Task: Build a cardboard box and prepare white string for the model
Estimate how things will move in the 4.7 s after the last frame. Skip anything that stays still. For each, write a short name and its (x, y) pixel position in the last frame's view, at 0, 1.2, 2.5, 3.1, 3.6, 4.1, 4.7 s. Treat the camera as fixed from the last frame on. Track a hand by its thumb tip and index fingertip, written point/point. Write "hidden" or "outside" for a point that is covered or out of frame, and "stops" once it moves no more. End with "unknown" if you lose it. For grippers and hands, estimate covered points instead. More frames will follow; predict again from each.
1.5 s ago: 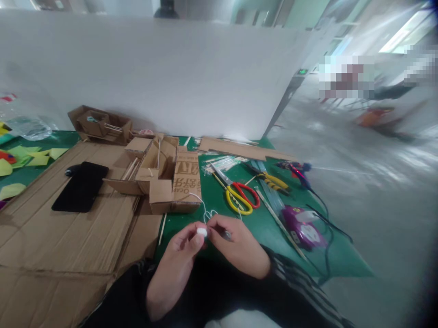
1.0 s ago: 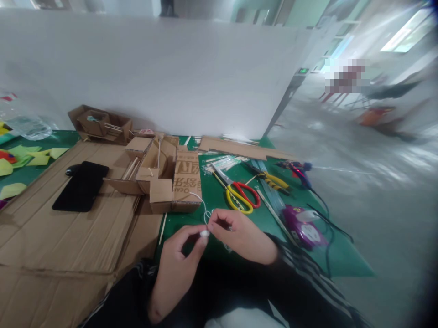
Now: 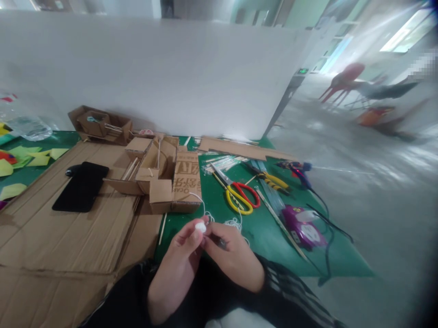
small ball of white string: (201, 228) (204, 232) (210, 276) (223, 280) (221, 266) (219, 251) (212, 235)
left hand: (200, 228)/(203, 222) (207, 232)/(205, 232) (198, 228)/(202, 235) (209, 258)/(216, 262) (207, 271)/(216, 265) (208, 263)/(217, 237) (204, 240)/(209, 244)
right hand: (201, 235)/(200, 245) (211, 225)/(211, 236) (209, 222)/(209, 230) (219, 232)/(214, 226) (227, 283)/(224, 283) (218, 256)/(216, 249) (208, 239)/(210, 233)

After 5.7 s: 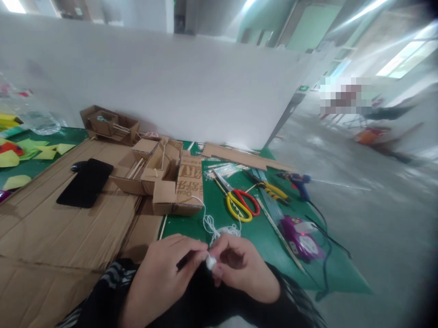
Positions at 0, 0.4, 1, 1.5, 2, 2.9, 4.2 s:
small ball of white string: (211, 261) (216, 261) (206, 237) (210, 247) (208, 252) (207, 265) (206, 240)
left hand: (203, 252)/(208, 256) (206, 255)/(214, 260) (202, 246)/(205, 250) (202, 252)/(204, 260) (201, 253)/(203, 259) (200, 253)/(206, 258) (196, 245)/(201, 245)
right hand: (212, 269)/(213, 259) (220, 260)/(215, 253) (207, 241)/(207, 235) (208, 260)/(207, 245) (202, 255)/(199, 248) (211, 270)/(212, 262) (207, 242)/(203, 237)

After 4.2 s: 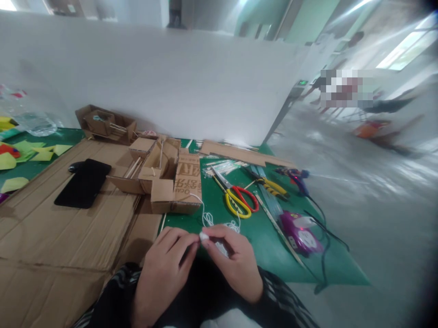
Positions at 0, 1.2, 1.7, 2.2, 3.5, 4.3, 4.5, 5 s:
small ball of white string: (204, 237) (208, 247) (204, 239) (206, 239) (199, 241) (208, 251) (209, 250) (203, 236)
left hand: (194, 242)/(199, 242) (198, 242)/(207, 242) (200, 243)/(205, 244) (193, 240)/(202, 239) (193, 251)/(200, 255) (197, 245)/(205, 244) (196, 247)/(201, 254) (198, 247)/(200, 250)
right hand: (205, 239)/(201, 234) (210, 246)/(211, 242) (207, 241)/(206, 234) (206, 244)/(204, 236) (198, 244)/(198, 240) (210, 255)/(211, 249) (212, 253)/(207, 241) (203, 238)/(200, 233)

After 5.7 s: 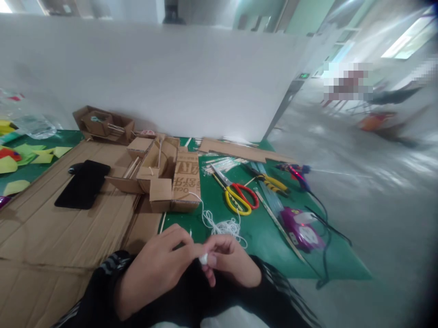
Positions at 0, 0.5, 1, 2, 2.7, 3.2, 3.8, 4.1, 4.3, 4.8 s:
small ball of white string: (203, 259) (206, 248) (207, 238) (203, 234) (199, 258) (207, 245) (200, 236) (198, 236) (198, 233) (183, 223)
left hand: (195, 249)/(204, 255) (197, 250)/(208, 247) (197, 243)/(203, 241) (201, 244)/(200, 249) (199, 247)/(204, 249) (198, 243)/(208, 243) (196, 237)/(200, 239) (199, 237)/(203, 234) (200, 238)/(202, 232) (184, 227)/(186, 221)
right hand: (206, 257)/(202, 255) (211, 246)/(201, 248) (205, 241)/(200, 231) (205, 237)/(205, 234) (204, 255)/(206, 252) (211, 245)/(209, 237) (205, 241)/(198, 235) (207, 242)/(196, 236) (206, 240)/(193, 233) (199, 232)/(183, 218)

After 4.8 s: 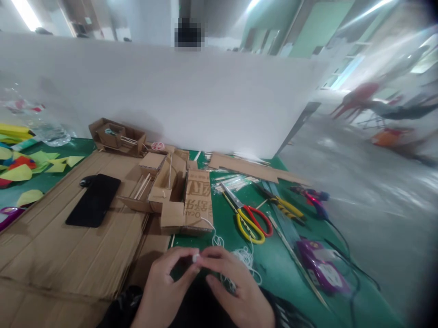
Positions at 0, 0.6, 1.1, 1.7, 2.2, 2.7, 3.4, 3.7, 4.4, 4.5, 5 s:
small ball of white string: (196, 259) (156, 234) (165, 237) (170, 236) (170, 237) (171, 237) (171, 237) (171, 237) (169, 236) (169, 235) (173, 240)
printed cardboard box with square flap: (193, 202) (195, 203) (201, 205) (215, 201) stops
left hand: (195, 261)/(197, 253) (157, 238)/(157, 229) (164, 238)/(166, 233) (171, 239)/(172, 233) (170, 240)/(172, 233) (172, 240)/(173, 233) (171, 240)/(173, 233) (171, 241)/(173, 234) (169, 239)/(170, 232) (168, 238)/(168, 231) (174, 243)/(174, 235)
right hand: (213, 273)/(198, 257) (205, 201)/(210, 209) (210, 200)/(217, 209) (227, 206)/(230, 193) (209, 228)/(198, 209) (208, 228)/(198, 209) (208, 229)/(202, 208) (212, 227)/(207, 203) (218, 226)/(218, 197) (219, 226)/(218, 198) (229, 216)/(224, 209)

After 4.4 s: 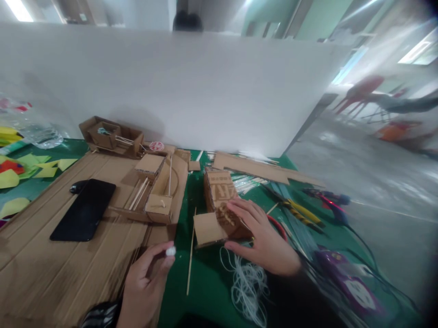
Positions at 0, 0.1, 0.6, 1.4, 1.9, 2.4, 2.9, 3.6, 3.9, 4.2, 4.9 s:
small ball of white string: (170, 251) (170, 251) (175, 259) (210, 288) (206, 290) (205, 293) (206, 290) (206, 298) (206, 302) (203, 296) (212, 310)
left hand: (170, 257)/(171, 246) (169, 255)/(169, 245) (176, 264)/(176, 253) (201, 288)/(208, 286) (195, 286)/(202, 294) (194, 288)/(200, 297) (197, 292)/(205, 278) (194, 291)/(211, 301) (196, 290)/(204, 301) (192, 286)/(201, 291) (190, 282)/(203, 277)
right hand: (227, 240)/(226, 205) (228, 240)/(226, 206) (242, 231)/(235, 222) (209, 280)/(208, 289) (202, 287)/(210, 292) (200, 289)/(208, 295) (204, 282)/(208, 290) (206, 292)/(208, 294) (207, 309)/(207, 299) (205, 304)/(204, 296) (204, 325)/(213, 311)

